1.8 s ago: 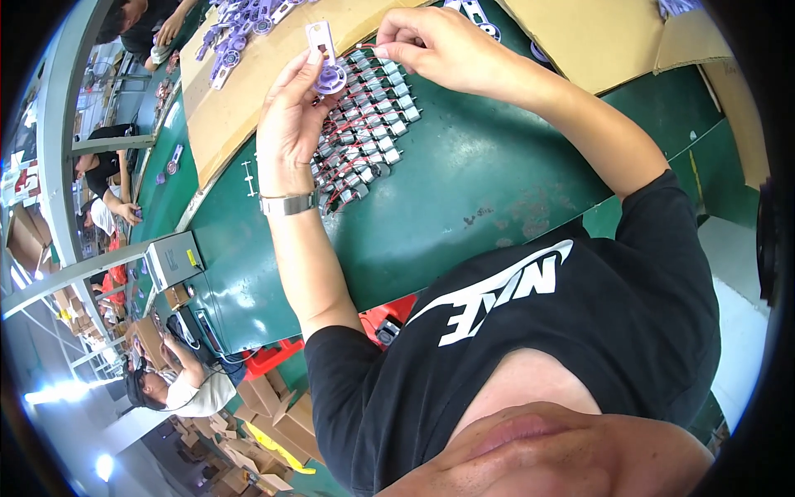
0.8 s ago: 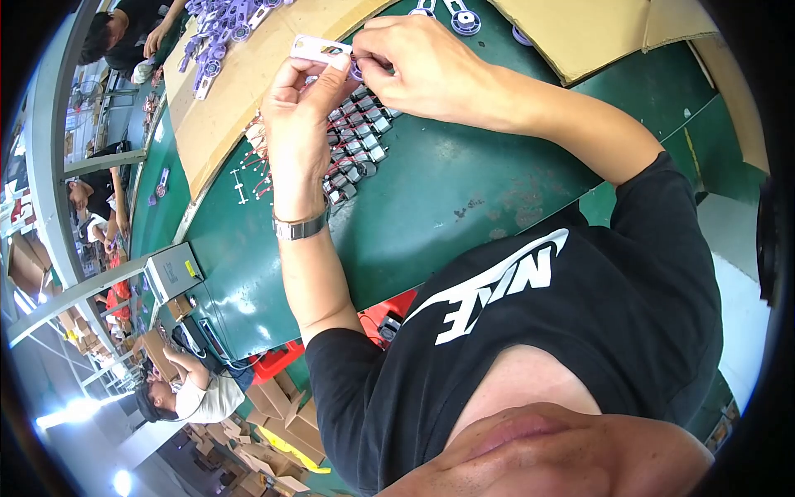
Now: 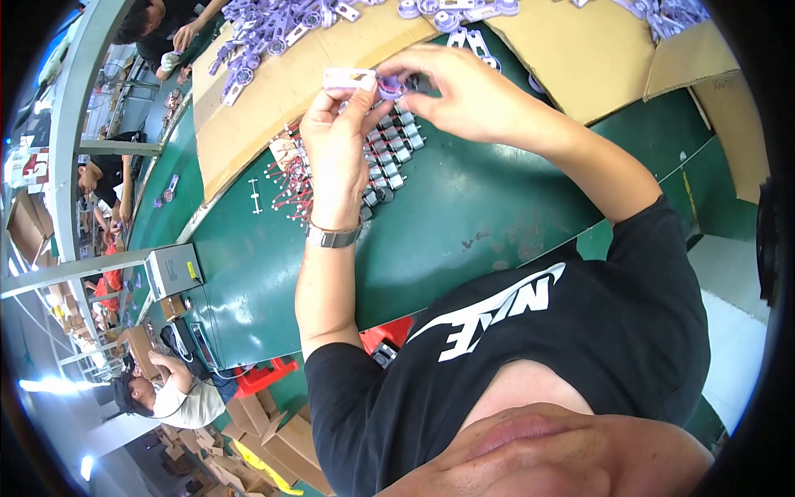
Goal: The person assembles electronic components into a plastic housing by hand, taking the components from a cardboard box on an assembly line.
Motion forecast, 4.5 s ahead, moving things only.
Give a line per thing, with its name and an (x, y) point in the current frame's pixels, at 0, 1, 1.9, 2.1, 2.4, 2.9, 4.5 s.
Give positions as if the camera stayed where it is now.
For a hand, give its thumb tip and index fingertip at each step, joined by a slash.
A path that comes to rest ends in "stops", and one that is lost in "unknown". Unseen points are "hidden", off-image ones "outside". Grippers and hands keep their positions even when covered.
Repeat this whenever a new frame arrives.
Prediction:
purple plastic fan housing: (365, 82) (382, 79) (369, 80) (369, 76) (363, 78) (365, 57) (378, 88)
small silver motor with wires: (416, 83) hidden (394, 73) (395, 70) (389, 74) (393, 57) (407, 87)
left hand: (367, 83)/(366, 81) (388, 85)/(384, 74) (371, 81)/(373, 74) (373, 80)/(375, 72) (365, 86)/(362, 72) (323, 76)/(325, 65) (358, 77)/(363, 79)
right hand: (406, 99)/(390, 73) (425, 79)/(415, 54) (409, 78)/(395, 58) (405, 79)/(395, 58) (399, 91)/(390, 72) (396, 82)/(383, 49) (396, 87)/(377, 91)

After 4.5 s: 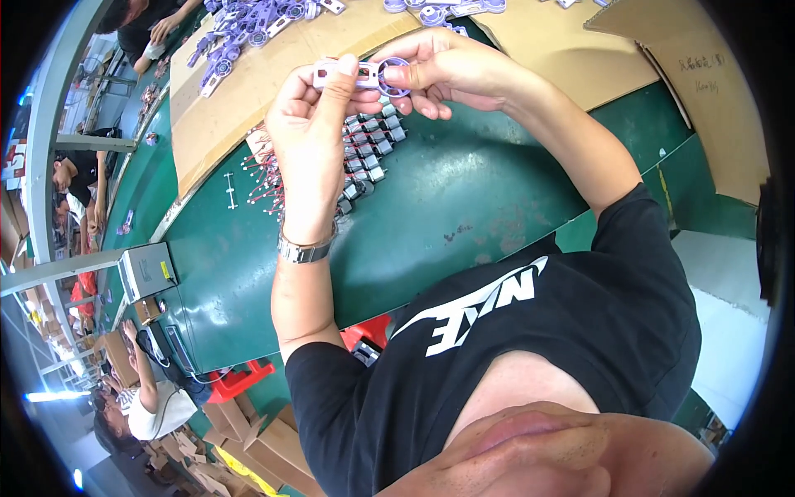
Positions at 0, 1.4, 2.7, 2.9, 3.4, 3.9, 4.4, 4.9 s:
purple plastic fan housing: hidden hidden hidden (424, 40) (275, 55) (277, 64) (282, 67) (287, 63)
left hand: (346, 64)/(350, 68) (344, 65)/(344, 68) (418, 50)/(411, 47) (397, 33)/(416, 36) (255, 61)/(266, 41) (257, 65)/(271, 48) (260, 62)/(281, 52) (268, 57)/(288, 49)
right hand: (383, 76)/(362, 82) (376, 69)/(359, 69) (456, 56)/(456, 27) (440, 39)/(425, 28) (401, 164)/(373, 137) (390, 162)/(383, 150) (387, 173)/(382, 150) (398, 146)/(395, 110)

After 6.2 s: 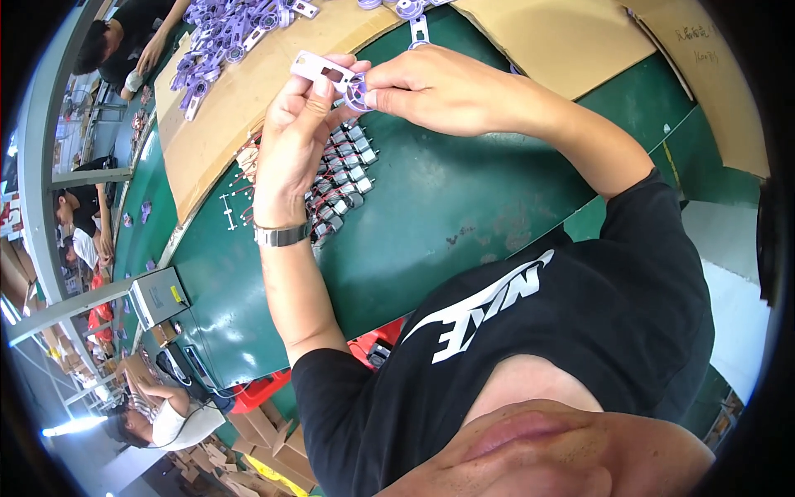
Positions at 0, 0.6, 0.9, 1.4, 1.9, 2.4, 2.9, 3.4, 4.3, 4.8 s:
purple plastic fan housing: (333, 78) (338, 77) (327, 77) (348, 76) (333, 75) (346, 85) (348, 88) (331, 82) hidden hidden
purple plastic fan housing: (420, 32) (420, 32) (420, 32) (420, 32) (420, 32) (420, 32) (420, 32) (420, 32) (420, 32) (406, 49)
small silver motor with wires: hidden hidden (374, 63) (376, 67) (367, 72) (377, 87) (377, 91) (359, 82) hidden hidden
small silver motor with wires: hidden hidden hidden hidden hidden hidden hidden hidden (381, 87) (398, 96)
left hand: (325, 75)/(346, 57) (330, 79)/(340, 59) (321, 79)/(328, 57) (351, 83)/(346, 57) (342, 82)/(333, 54) (350, 95)/(344, 65) (352, 98)/(347, 68) (338, 93)/(326, 63) (322, 50)/(296, 35) (415, 44)/(384, 43)
right hand: (379, 97)/(389, 102) (380, 91)/(374, 76) (386, 72)/(374, 43) (390, 69)/(382, 54) (375, 78)/(367, 60) (375, 94)/(348, 87) (373, 97)/(345, 91) (364, 82)/(334, 78) (397, 123)/(385, 107) (404, 103)/(420, 114)

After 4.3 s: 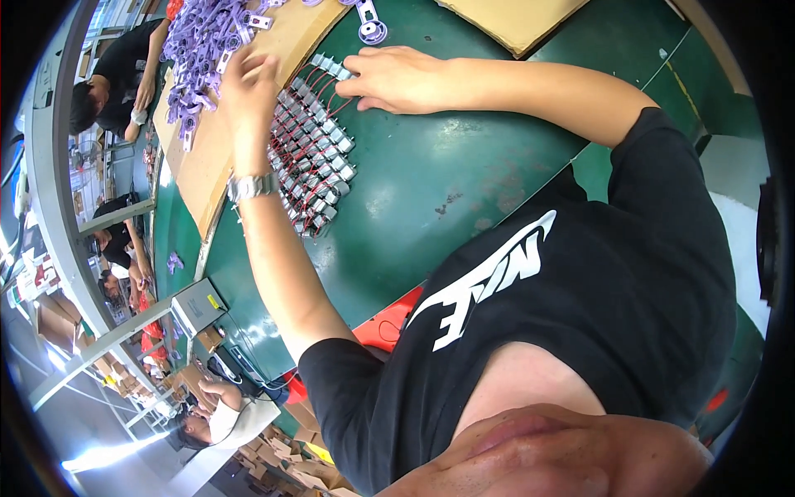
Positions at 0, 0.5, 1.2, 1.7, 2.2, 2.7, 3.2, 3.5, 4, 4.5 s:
purple plastic fan housing: (369, 21) (361, 29) (332, 59) (342, 61) (348, 61) (342, 59) (338, 59) (326, 54) (322, 57) (330, 50)
small silver motor with wires: (344, 75) (356, 81) hidden hidden hidden hidden (378, 34) (358, 43) (348, 33) (354, 46)
left hand: (280, 56)/(255, 48) (370, 22)/(341, 30) (309, 66)/(312, 46) (312, 72)/(317, 50) (317, 71)/(322, 51) (329, 73)/(316, 51) (321, 72)/(302, 52) (310, 70)/(296, 54) (314, 69)/(290, 52) (323, 64)/(296, 50)
right hand: (369, 104)/(353, 92) (362, 87)/(385, 91) (367, 64)/(369, 61) (368, 59)/(365, 55) (367, 73)/(354, 68) (361, 63)/(350, 53) (353, 38)/(354, 19) (370, 42)/(343, 7) (357, 41)/(344, 36) (364, 48)/(350, 35)

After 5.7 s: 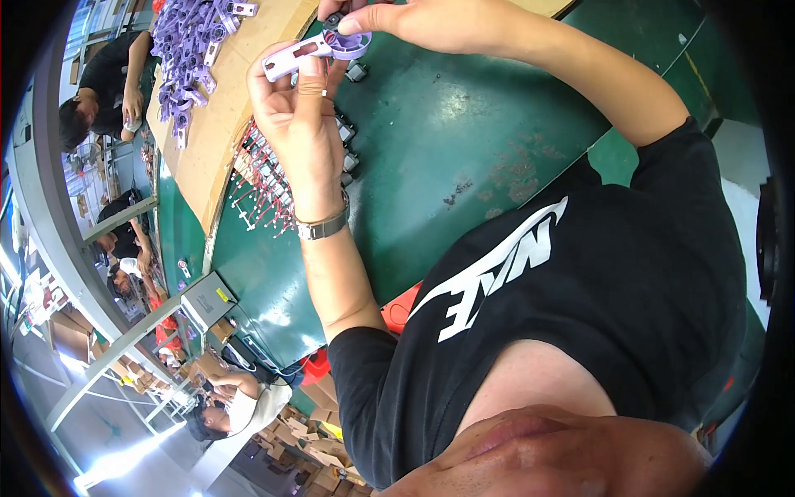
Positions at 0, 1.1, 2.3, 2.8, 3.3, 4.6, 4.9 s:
purple plastic fan housing: (317, 52) (313, 59) (273, 59) hidden hidden hidden hidden
purple plastic fan housing: hidden hidden hidden hidden outside (302, 26) (310, 32)
small silver motor with wires: (337, 24) (347, 49) (304, 46) hidden hidden hidden hidden
small silver motor with wires: (356, 71) (356, 71) (356, 71) (356, 71) (373, 49) hidden hidden
left hand: (309, 60)/(287, 46) (317, 69)/(293, 47) (264, 67)/(244, 53) outside outside (286, 41)/(321, 15) (297, 47)/(329, 21)
right hand: (348, 28)/(324, 23) (342, 55)/(318, 62) (334, 27)/(324, 26) (361, 95)/(348, 81) (358, 61)/(362, 58) (342, 19)/(354, 34) (346, 18)/(361, 31)

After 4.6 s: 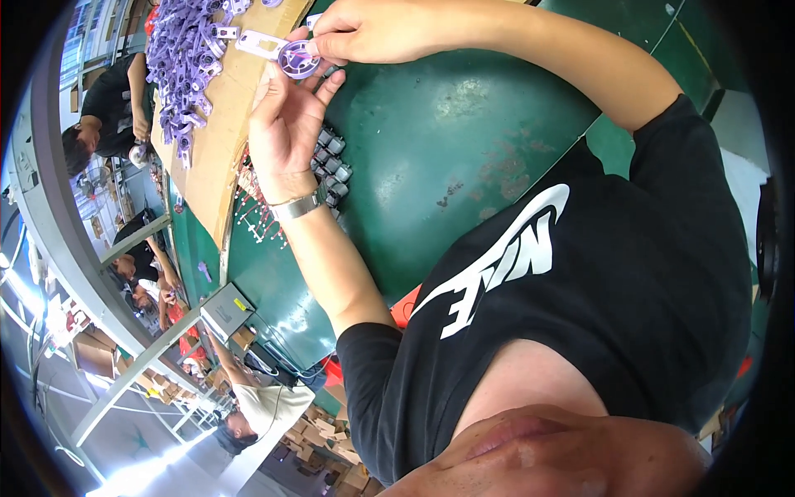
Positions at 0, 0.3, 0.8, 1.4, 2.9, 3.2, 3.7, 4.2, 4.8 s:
purple plastic fan housing: (278, 51) (285, 57) (289, 60) (295, 60) (300, 63) (299, 67) (312, 66) (302, 59) (313, 53)
left hand: (265, 67)/(297, 35) (276, 72)/(306, 41) (283, 75)/(303, 47) (292, 76)/(311, 47) (291, 70)/(311, 55) (297, 66)/(313, 50) (299, 62)/(298, 61) (318, 70)/(313, 45) (334, 55)/(329, 44)
right hand: (312, 41)/(329, 52) (314, 41)/(333, 49) (314, 55)/(325, 49) (322, 52)/(333, 49) (331, 47)/(341, 41) (332, 52)/(337, 47) (336, 57)/(333, 50) (342, 43)/(322, 41) (348, 41)/(327, 38)

